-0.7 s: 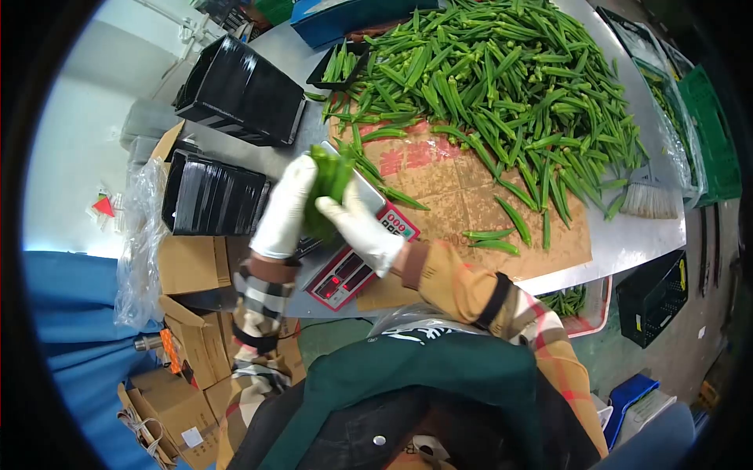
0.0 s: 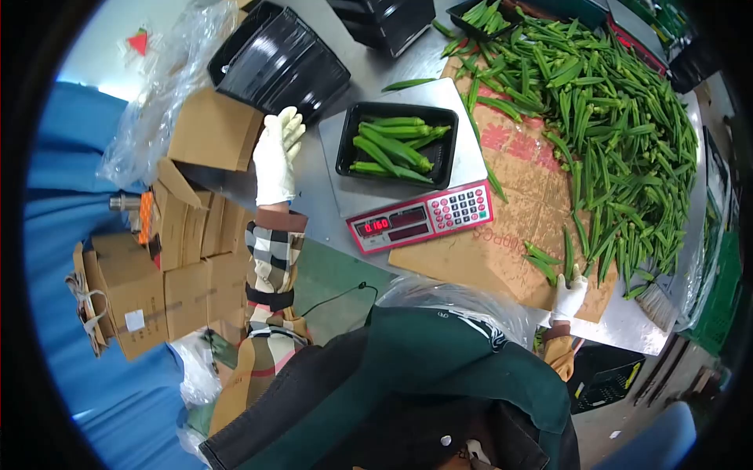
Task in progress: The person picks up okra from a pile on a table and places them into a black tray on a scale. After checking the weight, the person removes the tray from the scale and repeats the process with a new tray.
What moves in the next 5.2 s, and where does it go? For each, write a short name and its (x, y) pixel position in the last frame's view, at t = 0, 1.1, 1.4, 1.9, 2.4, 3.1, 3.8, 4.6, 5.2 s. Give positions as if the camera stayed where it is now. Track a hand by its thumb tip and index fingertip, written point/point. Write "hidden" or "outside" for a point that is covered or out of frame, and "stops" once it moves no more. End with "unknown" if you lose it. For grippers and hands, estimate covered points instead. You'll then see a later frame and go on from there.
black plastic tray: (397, 145) (397, 145) (406, 143) (482, 28) (489, 22) stops
black plastic tray: hidden hidden hidden hidden hidden (207, 31) (428, 172) (401, 161) (401, 161)
bunch of green okra: (394, 147) (394, 147) (403, 145) (480, 27) (490, 21) stops
bunch of green okra: hidden hidden hidden hidden hidden hidden hidden (561, 208) (559, 155)
small handful of green okra: (541, 262) (541, 262) (541, 262) (541, 262) (541, 262) (541, 262) (596, 256) (592, 248) (601, 226)
green okra pod: (568, 254) (392, 132) (399, 129) hidden hidden hidden hidden hidden hidden
left hand: (268, 116)/(294, 111) (298, 129)/(307, 125) (362, 140)/(359, 145) (461, 28)/(456, 36) (290, 8)/(281, 8) (204, 49)/(203, 43) (543, 182)/(557, 167) (568, 219)/(581, 208) (579, 174)/(574, 155)
right hand: (564, 274)/(577, 264) (520, 255)/(521, 248) (517, 256)/(519, 246) (518, 261)/(519, 247) (517, 262)/(520, 248) (541, 284)/(549, 269) (587, 264)/(596, 261) (593, 256)/(606, 252) (597, 237)/(606, 236)

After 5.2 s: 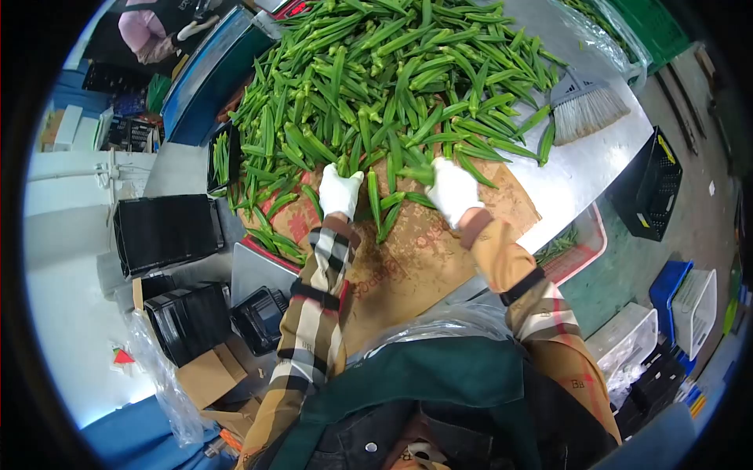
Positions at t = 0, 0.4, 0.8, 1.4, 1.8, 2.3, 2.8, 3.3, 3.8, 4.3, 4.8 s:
bunch of green okra: (345, 168) (382, 193) (366, 208) (400, 225) (419, 231) (282, 272) (264, 324) (264, 324) (269, 314) stops
small handful of green okra: (419, 173) (420, 186) (446, 180) (472, 162) (431, 235) (279, 280) hidden hidden hidden hidden hidden
green okra pod: hidden hidden hidden (482, 219) (482, 219) (482, 219) (482, 219) (486, 207) (276, 297) (275, 298) (264, 305)
left hand: (356, 171)/(338, 165) (386, 204)/(376, 192) (376, 220)/(357, 201) (408, 222)/(407, 215) (404, 238)/(395, 209) (264, 301)/(249, 282) (227, 367)/(233, 366) (229, 351)/(217, 345) (259, 343)/(240, 333) (230, 354)/(229, 345) (245, 329)/(239, 320)
right hand: (431, 182)/(438, 169) (436, 189)/(439, 178) (453, 195)/(461, 172) (466, 177)/(473, 155) (422, 229)/(415, 224) (269, 290)/(265, 271) (236, 319)/(237, 296) (487, 222)/(497, 208) (272, 312)/(256, 295) (395, 269)/(391, 263) (285, 319)/(267, 302)

